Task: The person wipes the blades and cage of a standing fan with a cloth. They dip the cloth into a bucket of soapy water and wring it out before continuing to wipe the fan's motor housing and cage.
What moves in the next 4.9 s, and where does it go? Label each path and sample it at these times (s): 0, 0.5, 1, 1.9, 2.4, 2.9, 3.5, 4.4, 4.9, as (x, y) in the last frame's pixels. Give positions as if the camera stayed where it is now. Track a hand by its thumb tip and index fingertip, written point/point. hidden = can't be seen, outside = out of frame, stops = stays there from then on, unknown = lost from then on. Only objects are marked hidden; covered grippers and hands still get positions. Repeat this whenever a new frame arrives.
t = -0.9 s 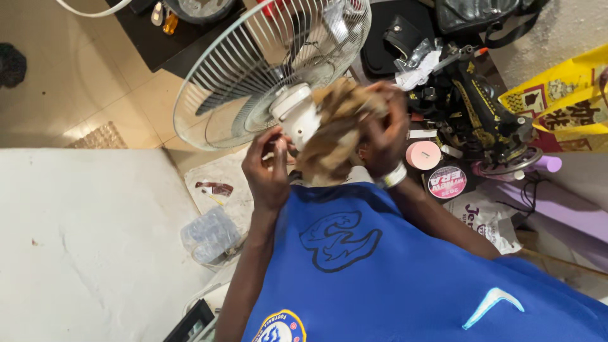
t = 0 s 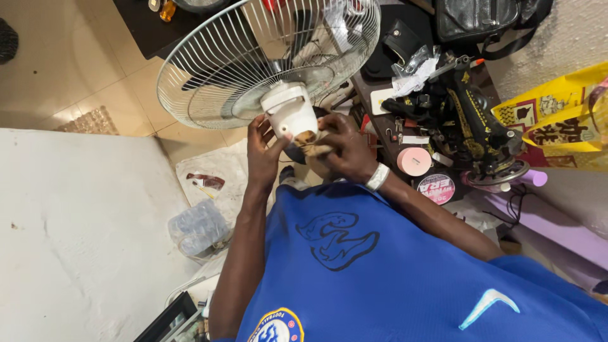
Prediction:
brown cloth: (318, 152) (310, 88) (300, 91) (290, 111) (293, 115) (298, 110) (291, 111) (251, 107) (225, 113)
white standing fan: (280, 80) (278, 87) (276, 82) (274, 80) (274, 82) (275, 81) (266, 80) (237, 70) (237, 72)
left hand: (292, 137)/(267, 113) (313, 129)/(274, 104) (303, 133)/(262, 106) (295, 139)/(261, 106) (301, 137)/(260, 105) (299, 139)/(257, 103) (295, 137)/(257, 102) (237, 129)/(246, 116) (231, 114)/(229, 105)
right hand: (326, 156)/(319, 147) (323, 105)/(319, 81) (312, 107)/(317, 93) (302, 142)/(276, 116) (294, 144)/(276, 104) (303, 142)/(280, 86) (290, 146)/(270, 106) (241, 139)/(261, 95) (270, 97)/(265, 79)

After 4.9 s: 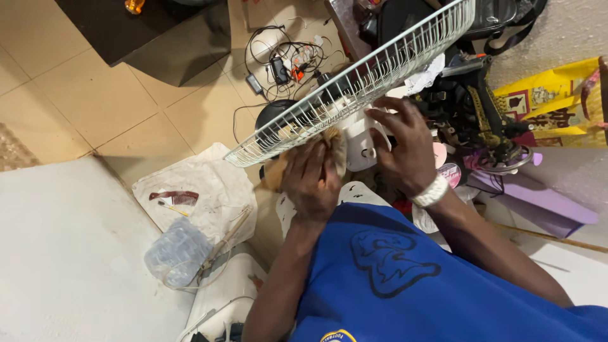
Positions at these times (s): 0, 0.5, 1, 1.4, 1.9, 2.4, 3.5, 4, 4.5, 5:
brown cloth: (318, 152) (343, 141) (343, 147) (320, 157) (335, 146) (319, 157) (341, 138) (330, 144) (339, 143) (317, 173)
white standing fan: (344, 106) (351, 105) (346, 108) (341, 106) (344, 111) (341, 115) (350, 109) (349, 111) (350, 112) (347, 120)
left hand: (327, 154)/(322, 143) (349, 161)/(344, 124) (349, 158)/(344, 137) (315, 159)/(317, 154) (335, 162)/(334, 144) (320, 165)/(316, 147) (329, 157)/(334, 128) (320, 161)/(324, 130) (330, 165)/(337, 128) (316, 185)/(312, 166)
right hand: (371, 129)/(368, 110) (379, 129)/(371, 115) (376, 124)/(371, 115) (378, 119)/(365, 113) (376, 121)/(367, 110) (372, 127)/(362, 118) (375, 128)/(368, 117) (375, 126)/(367, 116) (376, 128)/(369, 117) (393, 133)/(388, 116)

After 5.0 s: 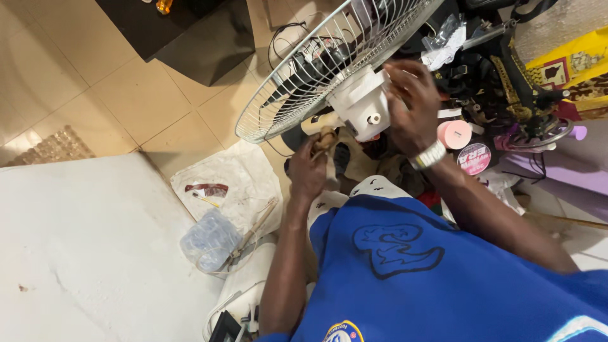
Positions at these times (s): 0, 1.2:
brown cloth: (324, 143) (390, 69)
white standing fan: (342, 76) (379, 44)
left hand: (323, 153)/(320, 136) (385, 88)/(386, 61)
right hand: (392, 89)/(385, 72) (393, 73)/(390, 65)

